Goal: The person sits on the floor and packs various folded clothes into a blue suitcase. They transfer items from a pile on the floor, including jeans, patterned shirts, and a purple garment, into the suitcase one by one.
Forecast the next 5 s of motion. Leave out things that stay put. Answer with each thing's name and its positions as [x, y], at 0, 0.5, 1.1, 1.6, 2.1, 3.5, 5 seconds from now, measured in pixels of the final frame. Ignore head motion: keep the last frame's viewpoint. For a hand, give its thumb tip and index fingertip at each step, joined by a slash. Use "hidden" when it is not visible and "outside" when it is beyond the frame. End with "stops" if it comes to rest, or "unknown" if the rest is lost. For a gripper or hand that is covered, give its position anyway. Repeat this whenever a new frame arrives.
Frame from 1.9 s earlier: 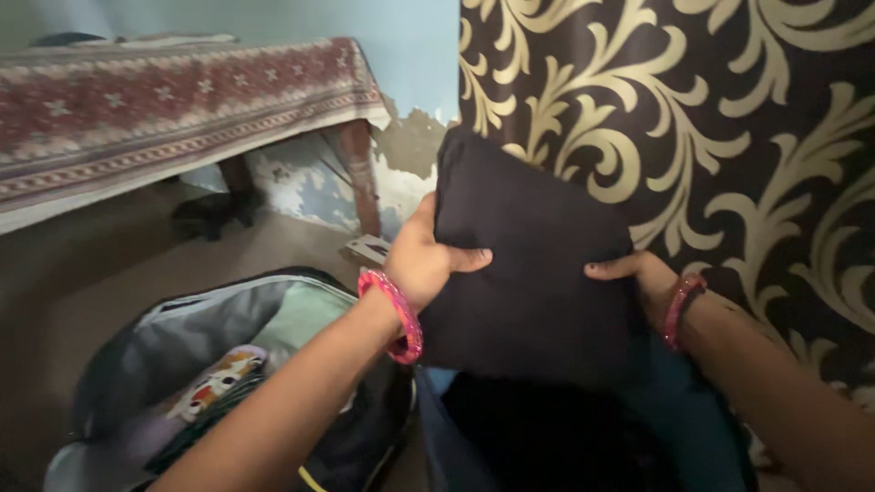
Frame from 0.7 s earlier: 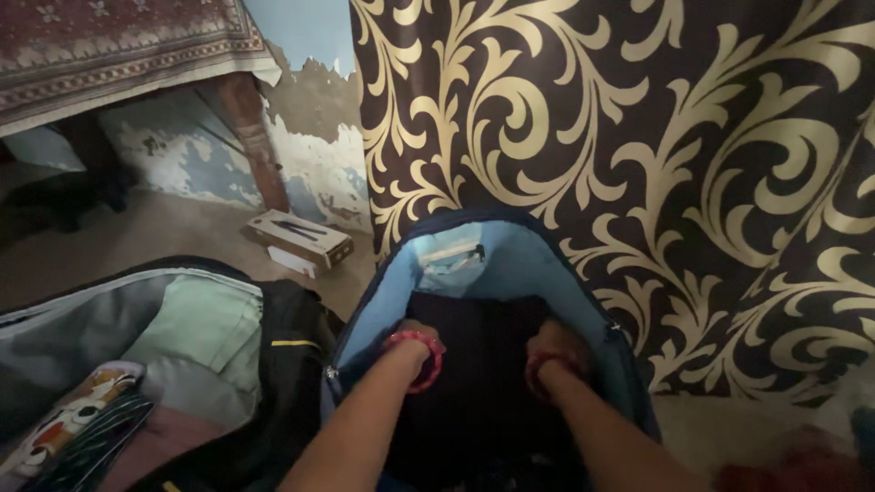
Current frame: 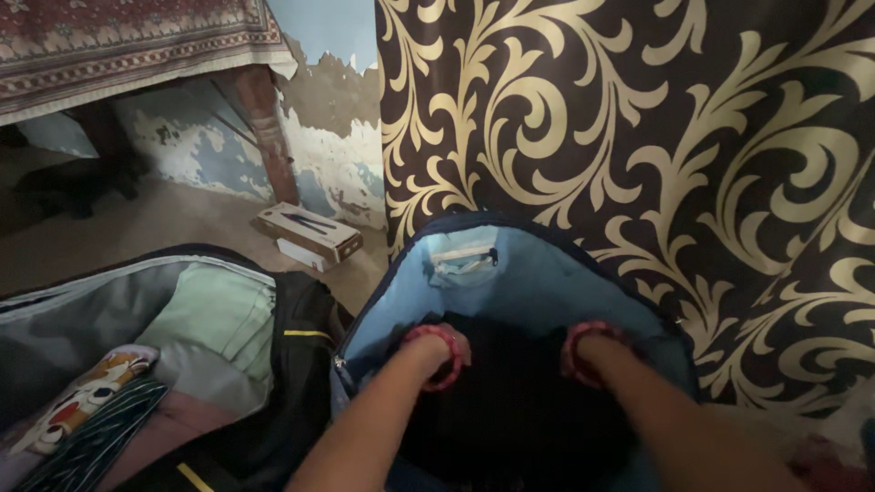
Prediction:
folded black garment: [513, 396] [510, 415] [512, 406] [496, 402] [502, 407] [453, 404] hidden
left hand: [454, 386]/[455, 331] [463, 411]/[479, 371] [467, 392]/[473, 352] [461, 393]/[452, 355] [461, 408]/[477, 346] [328, 171]/[348, 159] [39, 444]/[30, 436]
right hand: [578, 382]/[586, 368] [562, 398]/[568, 387] [575, 401]/[579, 392] [555, 397]/[558, 388] [540, 387]/[543, 381] [389, 231]/[377, 222] [133, 381]/[135, 372]

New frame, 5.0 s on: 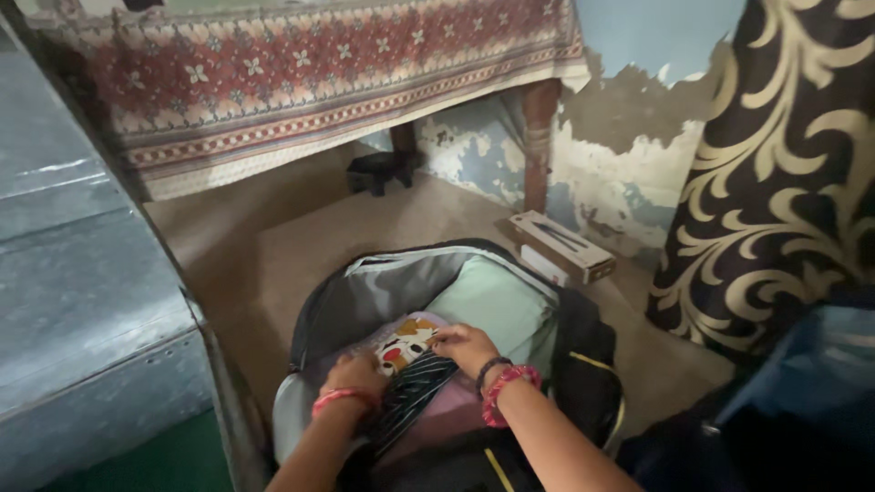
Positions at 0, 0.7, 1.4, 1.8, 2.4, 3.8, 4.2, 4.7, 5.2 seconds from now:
lilac shirt with cartoon print: [396, 347] [409, 331] [411, 310] [436, 346] [643, 280] outside outside outside outside
left hand: [381, 374]/[373, 364] [380, 374]/[376, 347] [370, 289]/[376, 275] [377, 298]/[403, 281] [452, 336]/[516, 321] [862, 450]/[824, 382] [725, 469]/[710, 424] [709, 446]/[698, 399] outside/[722, 446]
right hand: [435, 344]/[435, 336] [434, 378]/[433, 355] [443, 320]/[482, 251] [503, 300]/[494, 276] [765, 150]/[695, 179] outside outside outside outside/[804, 450]

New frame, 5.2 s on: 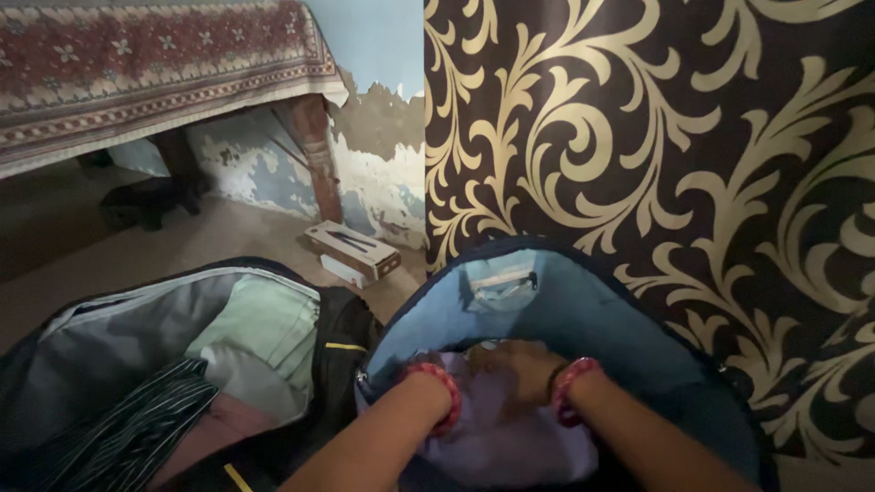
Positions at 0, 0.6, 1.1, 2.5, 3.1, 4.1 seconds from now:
lilac shirt with cartoon print: [499, 424] [490, 418] [500, 410] [497, 416] [474, 419] [475, 427]
left hand: [445, 426]/[446, 389] [434, 431]/[436, 392] [441, 428]/[439, 386] [448, 365]/[452, 350] [426, 431]/[434, 411] [443, 292]/[444, 283]
right hand: [510, 417]/[482, 372] [472, 422]/[450, 372] [523, 359]/[534, 351] [522, 353]/[513, 323] [462, 372]/[456, 355] [445, 308]/[454, 298]

